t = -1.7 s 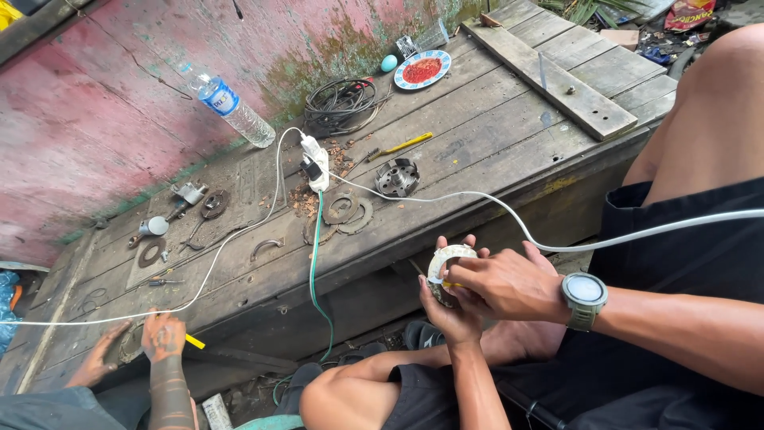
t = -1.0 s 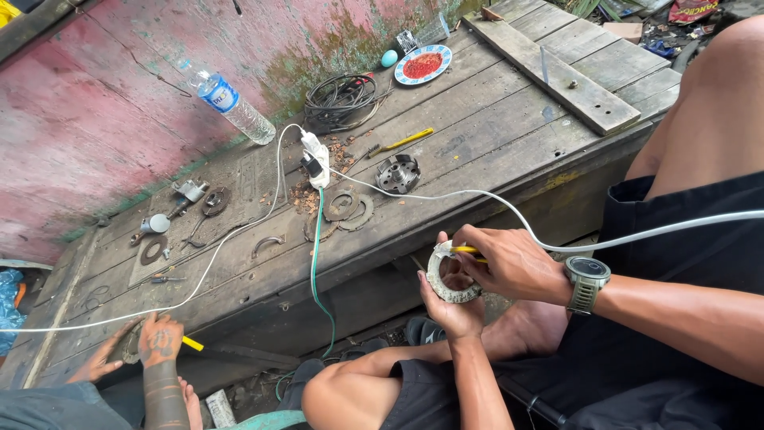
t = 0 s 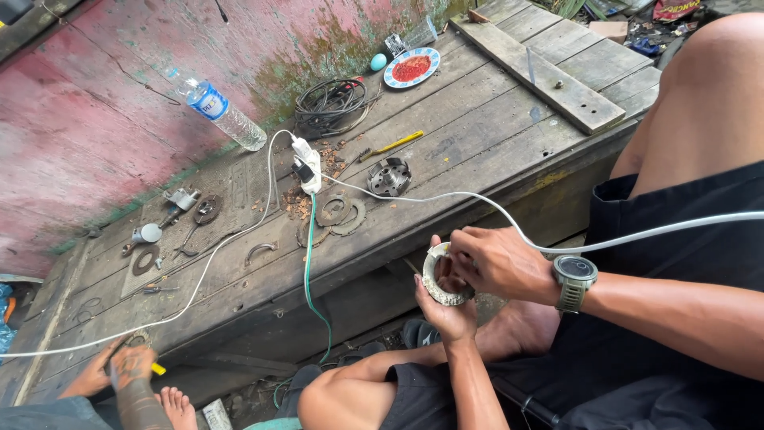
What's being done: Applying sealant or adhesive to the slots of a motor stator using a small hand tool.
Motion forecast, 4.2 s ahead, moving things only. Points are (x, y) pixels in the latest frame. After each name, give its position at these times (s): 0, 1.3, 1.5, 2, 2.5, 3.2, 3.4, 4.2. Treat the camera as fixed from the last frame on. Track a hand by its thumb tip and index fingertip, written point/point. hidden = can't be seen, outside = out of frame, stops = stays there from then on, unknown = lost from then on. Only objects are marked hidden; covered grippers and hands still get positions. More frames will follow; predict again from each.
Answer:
left hand: (417, 280)/(431, 246) (418, 284)/(420, 245) (420, 286)/(422, 247) (424, 290)/(434, 247) stops

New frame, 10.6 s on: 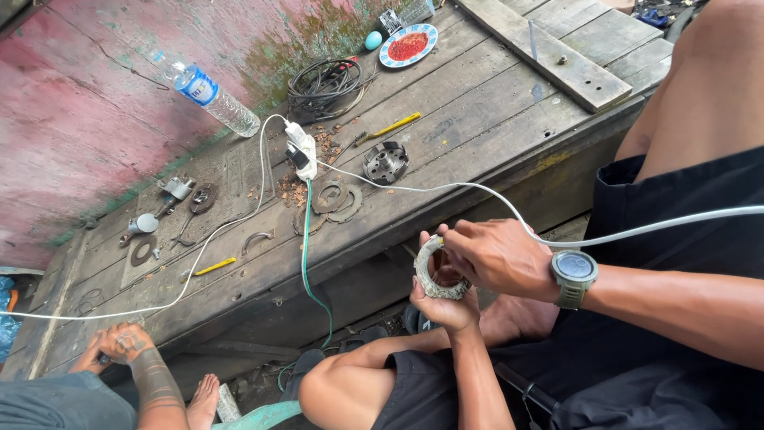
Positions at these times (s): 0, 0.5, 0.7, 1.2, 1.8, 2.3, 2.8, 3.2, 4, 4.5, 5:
yellow utility knife: (441, 241) (443, 246) (440, 242) (441, 248) (440, 241) (438, 257) (441, 245) stops
left hand: (416, 284)/(421, 240) (416, 283)/(421, 238) (416, 284)/(422, 239) (416, 282)/(422, 237) (415, 285)/(421, 241) (413, 283)/(417, 239) (416, 284)/(421, 240) (415, 283)/(421, 239) (416, 281)/(422, 236) (416, 278)/(423, 234) (416, 275)/(434, 230)

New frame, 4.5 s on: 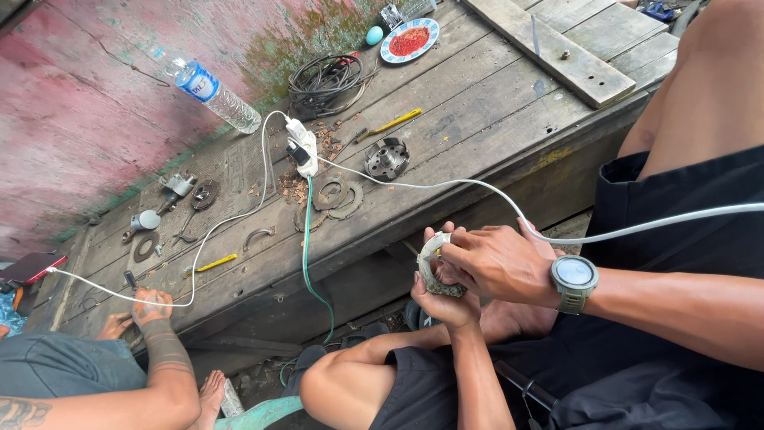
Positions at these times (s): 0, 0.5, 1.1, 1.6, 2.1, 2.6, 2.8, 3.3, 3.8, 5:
left hand: (417, 275)/(424, 231) (416, 272)/(435, 227) (415, 269)/(434, 240) (403, 264)/(441, 243) (401, 260)/(437, 244) (408, 262)/(444, 226) stops

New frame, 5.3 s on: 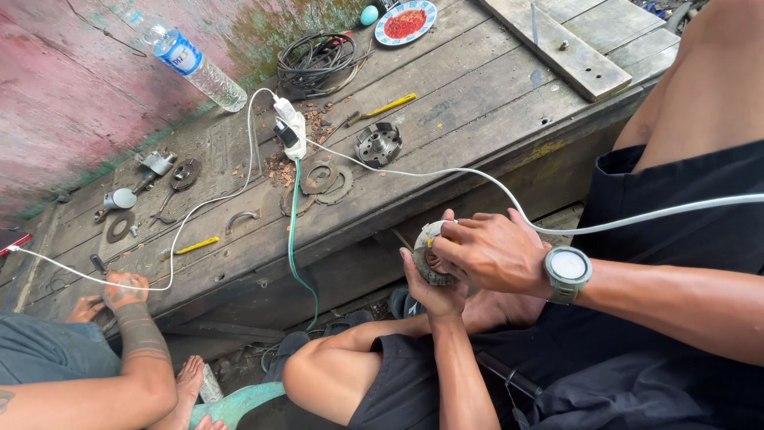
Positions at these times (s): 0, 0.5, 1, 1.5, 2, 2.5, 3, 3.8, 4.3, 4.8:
left hand: (400, 250)/(434, 216) (398, 243)/(431, 232) (411, 255)/(430, 241) (400, 244)/(430, 228) (409, 250)/(429, 239) (407, 247)/(429, 233) (409, 256)/(428, 245) (408, 256)/(429, 246) (409, 258)/(429, 248) (414, 260)/(430, 251)

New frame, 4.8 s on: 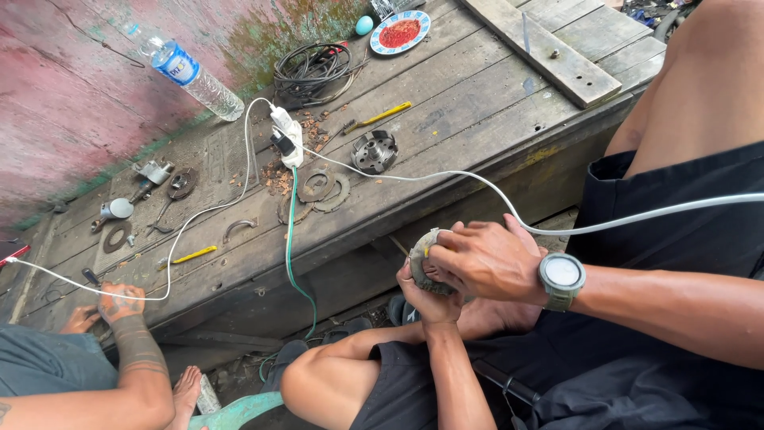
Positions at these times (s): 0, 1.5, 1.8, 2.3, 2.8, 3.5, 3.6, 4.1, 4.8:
yellow utility knife: (427, 252) (427, 251) (427, 252) (427, 253) (427, 244) (426, 256) (427, 243) (424, 250) (428, 235)
left hand: (411, 267)/(427, 257) (406, 265)/(427, 263) (411, 268)/(429, 264) (409, 267)/(429, 260) (409, 269)/(430, 261) (407, 264)/(430, 256) (405, 261)/(428, 252) (402, 255)/(427, 231) (404, 246)/(436, 240)

